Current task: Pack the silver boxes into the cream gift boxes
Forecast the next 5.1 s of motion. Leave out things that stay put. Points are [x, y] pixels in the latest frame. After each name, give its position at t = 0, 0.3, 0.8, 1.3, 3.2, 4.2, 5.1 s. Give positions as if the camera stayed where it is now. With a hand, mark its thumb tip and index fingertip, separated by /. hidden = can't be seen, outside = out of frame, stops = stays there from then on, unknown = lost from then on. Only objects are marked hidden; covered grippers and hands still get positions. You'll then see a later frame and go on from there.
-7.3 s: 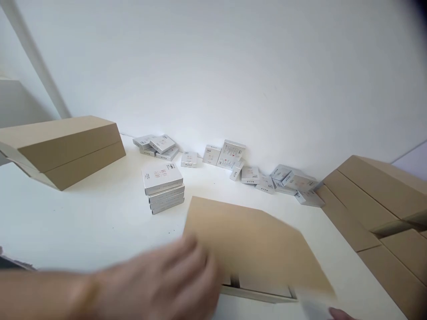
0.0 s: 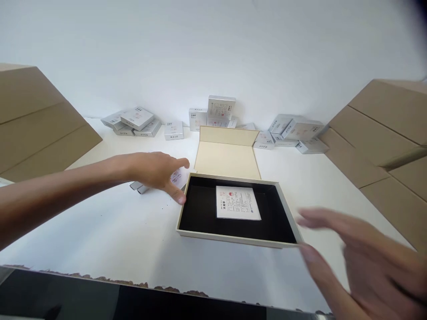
silver box: [238, 203] [228, 203] [259, 192] [209, 212] hidden hidden hidden
silver box: [177, 179] [177, 180] [177, 181] [173, 144] [187, 218] [187, 218] [204, 220]
silver box: [137, 185] [137, 185] [137, 185] [137, 185] [149, 121] [275, 215] [239, 221]
silver box: [143, 190] [143, 190] [143, 190] [143, 190] [156, 142] hidden hidden
left hand: [188, 201]/[185, 173] [176, 201]/[184, 170] [186, 187]/[196, 155] [164, 166]/[190, 126] [161, 145]/[155, 121] [269, 242]/[278, 194] [200, 246]/[206, 212]

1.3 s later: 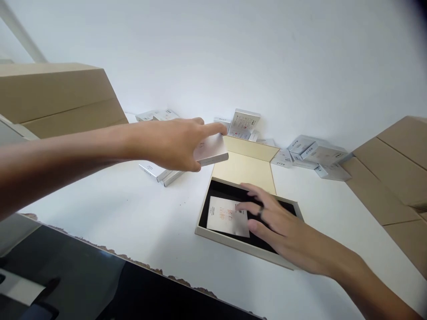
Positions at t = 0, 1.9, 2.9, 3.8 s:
silver box: [210, 149] [210, 218] [210, 218] [223, 223]
silver box: [153, 170] [181, 124] [297, 231] [255, 230]
silver box: [171, 179] [184, 144] hidden hidden
left hand: [199, 167]/[224, 136] [192, 148]/[188, 126] [288, 258]/[298, 213] [217, 248]/[224, 217]
right hand: [247, 231]/[237, 210] [264, 252]/[255, 239] [378, 287]/[323, 246] [249, 261]/[241, 232]

